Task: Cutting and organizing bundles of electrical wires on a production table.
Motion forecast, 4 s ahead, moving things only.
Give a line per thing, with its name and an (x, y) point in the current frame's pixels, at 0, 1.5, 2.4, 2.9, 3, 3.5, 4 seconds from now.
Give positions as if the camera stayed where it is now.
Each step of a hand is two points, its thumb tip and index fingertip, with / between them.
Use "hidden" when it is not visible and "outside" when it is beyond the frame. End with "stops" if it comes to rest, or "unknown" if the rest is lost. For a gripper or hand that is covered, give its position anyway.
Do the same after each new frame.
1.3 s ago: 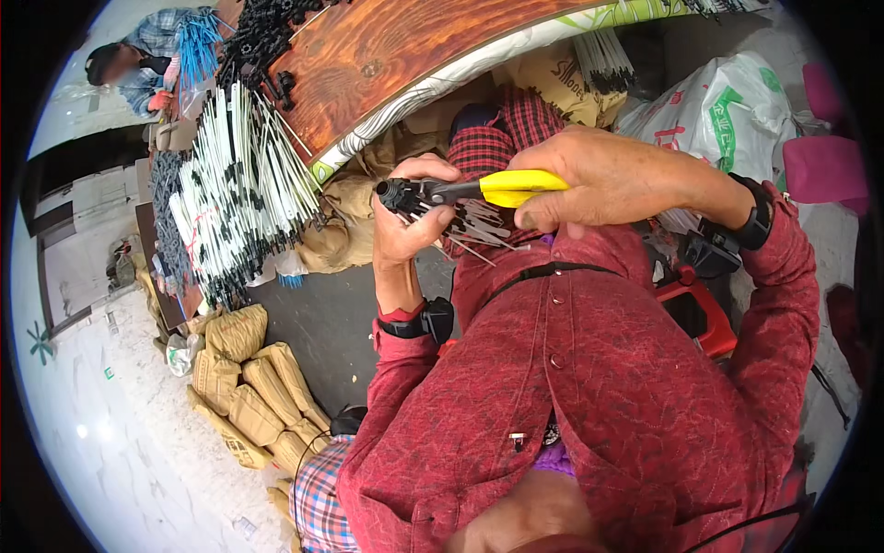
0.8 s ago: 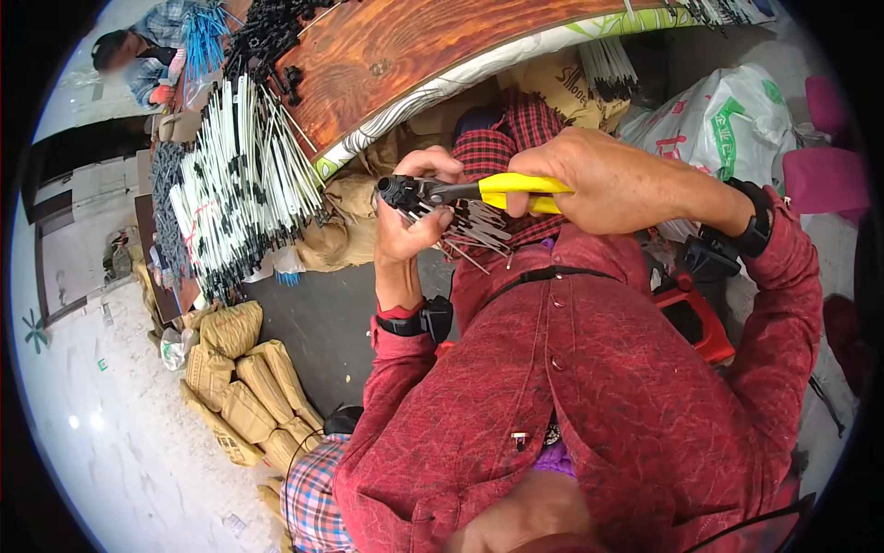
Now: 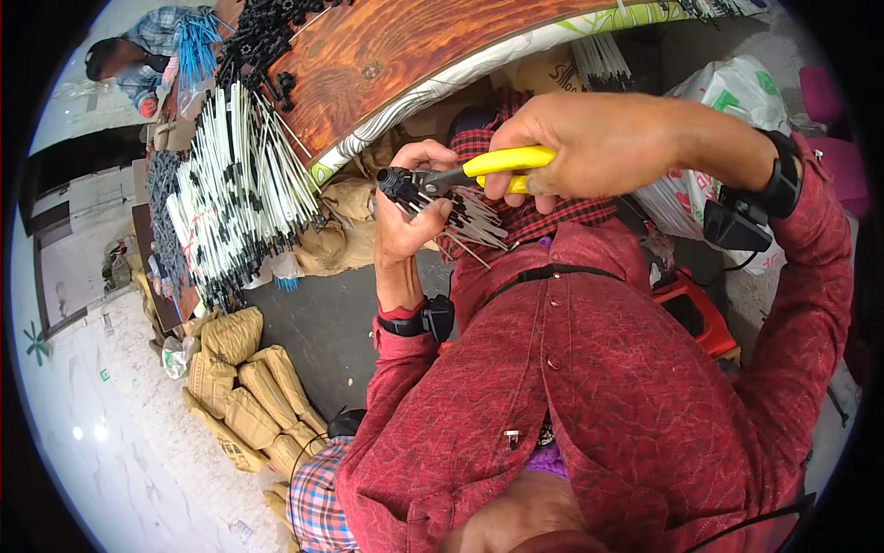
yellow-handled cutting pliers: (486, 170) (487, 183) (500, 189) (500, 179) (501, 178) (509, 175) (481, 179)
left hand: (446, 208)/(443, 153) (441, 217)/(438, 173) (462, 213)/(459, 173) (463, 210)/(454, 168) (465, 211)/(455, 172) (472, 213)/(468, 179) (457, 200)/(443, 166)
right hand: (532, 194)/(505, 196) (501, 212)/(506, 189) (523, 219)/(534, 190) (524, 211)/(535, 182) (528, 207)/(542, 178) (545, 207)/(557, 175) (513, 203)/(528, 172)

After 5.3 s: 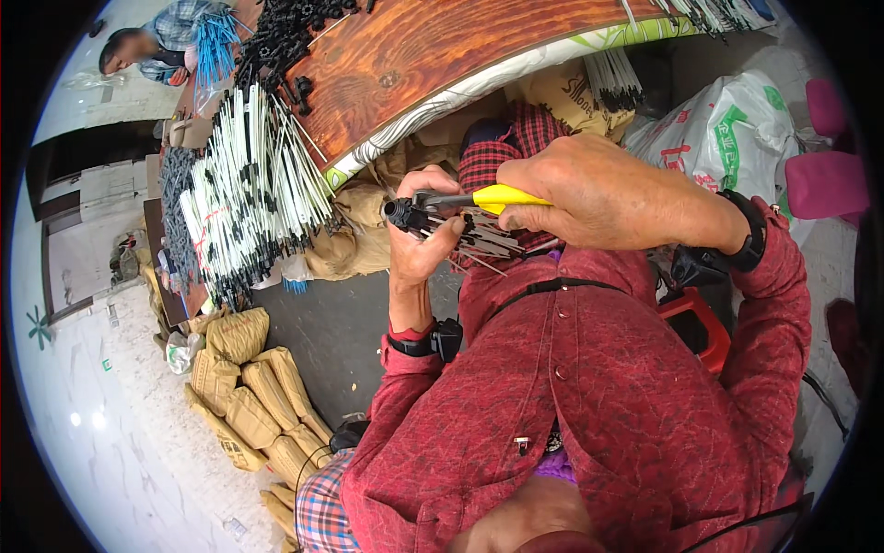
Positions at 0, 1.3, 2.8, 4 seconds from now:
yellow-handled cutting pliers: (489, 198) (462, 28) stops
bundle of white ribs with black tips: (460, 231) (436, 200) (473, 189) (453, 196)
left hand: (466, 224)/(451, 187) (320, 203)/(306, 179) (405, 217)/(391, 193) (455, 213)/(430, 182)
right hand: (512, 227)/(524, 203) (541, 107)/(533, 83) (479, 212)/(466, 180) (475, 212)/(450, 168)

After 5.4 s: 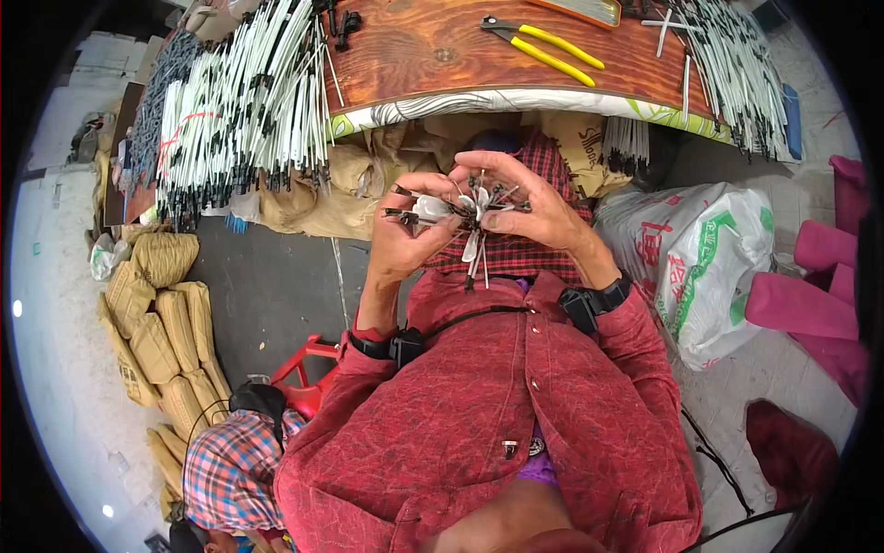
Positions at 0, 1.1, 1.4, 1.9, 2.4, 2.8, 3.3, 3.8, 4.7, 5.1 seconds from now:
bundle of white ribs with black tips: (463, 209) (469, 223) (481, 234) (480, 235) (485, 233) (486, 233) (488, 240) (486, 236) (481, 230) (480, 208)
left hand: (460, 223)/(448, 191) (467, 239)/(445, 176) (439, 265)/(457, 195) (452, 218)/(457, 217) (456, 219)/(458, 224) (455, 207)/(466, 213) (482, 248)/(480, 230) (472, 243)/(472, 231) (471, 231)/(464, 220) (470, 218)/(464, 212)
right hand: (488, 234)/(467, 153) (471, 236)/(476, 212) (481, 246)/(483, 225) (477, 250)/(482, 228) (479, 248)/(486, 225) (480, 245)/(486, 225) (482, 245)/(489, 222) (483, 239)/(491, 222) (487, 231)/(484, 209) (481, 219)/(477, 206)

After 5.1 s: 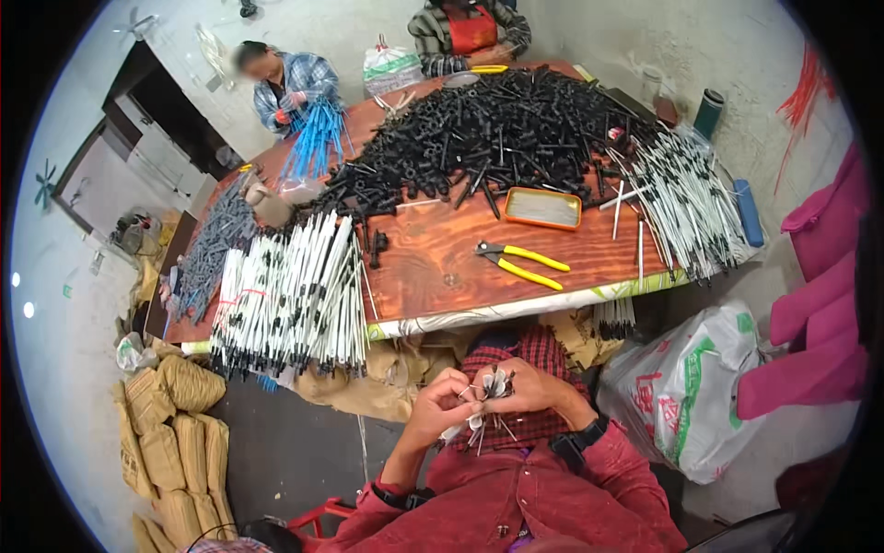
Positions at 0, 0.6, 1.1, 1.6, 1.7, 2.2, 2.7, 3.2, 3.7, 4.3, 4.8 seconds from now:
bundle of white ribs with black tips: (483, 400) (485, 398) (485, 406) (488, 389) (494, 389) (516, 381) (524, 373) (521, 379) (518, 375) (489, 410) (493, 412)
black plastic notched hub: hidden hidden hidden hidden hidden hidden hidden hidden (464, 214) (466, 398) (476, 399)
long black plastic tube with flange: (490, 200) (490, 200) (490, 200) (490, 200) (490, 200) (490, 200) (490, 200) (478, 218) (513, 239) (480, 268) (480, 268)
left hand: (476, 408)/(472, 404) (476, 397)/(476, 401) (479, 406)/(481, 410) (471, 385)/(472, 395) (472, 370)/(473, 383) (467, 206)/(460, 209) (478, 185)/(468, 175) (468, 190)/(463, 177) (471, 231)/(468, 218) (465, 406)/(483, 383) (478, 412)/(490, 389)
right hand: (485, 408)/(481, 398) (488, 407)/(486, 399) (490, 414)/(489, 405) (496, 396)/(487, 387) (500, 394)/(492, 387) (517, 390)/(505, 386) (527, 382)/(520, 376) (523, 387)/(517, 381) (518, 385)/(512, 378) (493, 415)/(487, 408) (495, 419)/(492, 410)

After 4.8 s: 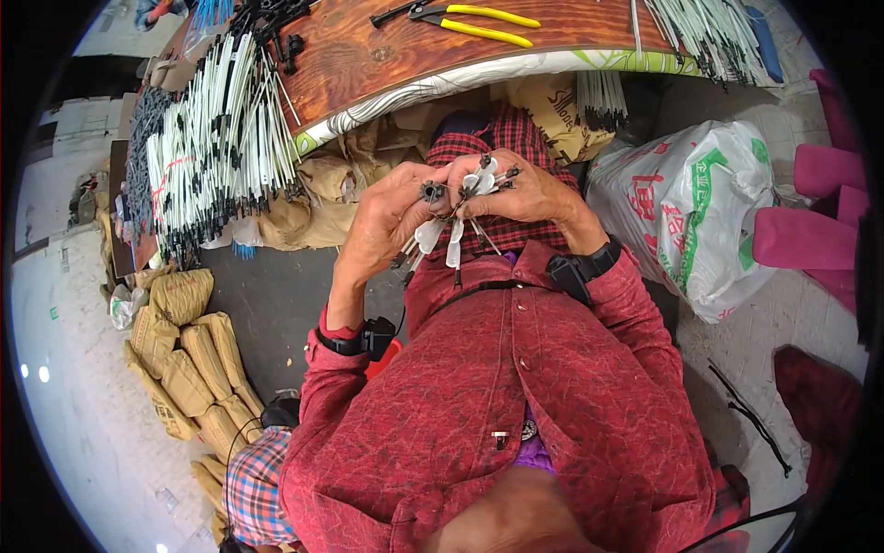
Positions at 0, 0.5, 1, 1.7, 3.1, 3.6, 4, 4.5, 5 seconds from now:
black plastic notched hub: (432, 192) (441, 181) (446, 183) (441, 190) (442, 191) (450, 194) (454, 206) (450, 210) (451, 199)
left hand: (437, 209)/(448, 176) (434, 192)/(436, 167) (438, 190)/(448, 170) (432, 193)/(441, 175) (432, 201)/(437, 185) (440, 201)/(443, 193) (443, 209)/(444, 201) (438, 229)/(451, 202) (438, 228)/(447, 192)
right hand: (461, 215)/(456, 205) (463, 201)/(461, 191) (463, 195)/(460, 183) (456, 205)/(458, 188) (453, 210)/(453, 181) (459, 215)/(456, 183) (458, 222)/(457, 190) (463, 226)/(458, 194) (461, 217)/(461, 189)

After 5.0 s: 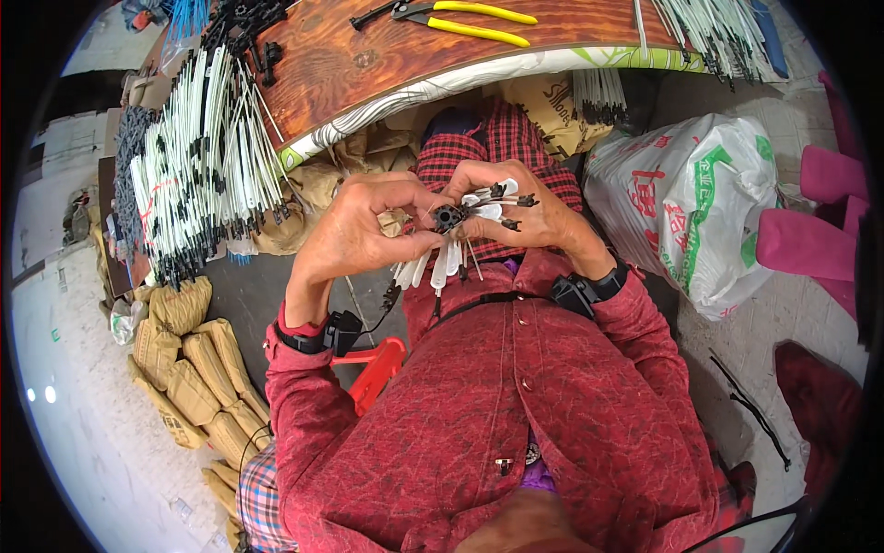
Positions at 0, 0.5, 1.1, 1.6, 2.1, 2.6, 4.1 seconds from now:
bundle of white ribs with black tips: (460, 229) (455, 222) (452, 217) (448, 216) (449, 221) (450, 239) (420, 205)
black plastic notched hub: (446, 217) (442, 214) (441, 206) (437, 204) (438, 210) (439, 226) (421, 193)
left hand: (435, 247)/(443, 209) (433, 240)/(441, 201) (438, 228)/(447, 195) (432, 221)/(437, 193) (436, 229)/(437, 199) (431, 242)/(434, 217) (406, 238)/(388, 190)
right hand: (458, 234)/(457, 204) (456, 228)/(454, 202) (452, 229)/(456, 195) (453, 218)/(449, 197) (450, 226)/(453, 200) (459, 237)/(448, 209) (433, 207)/(429, 189)

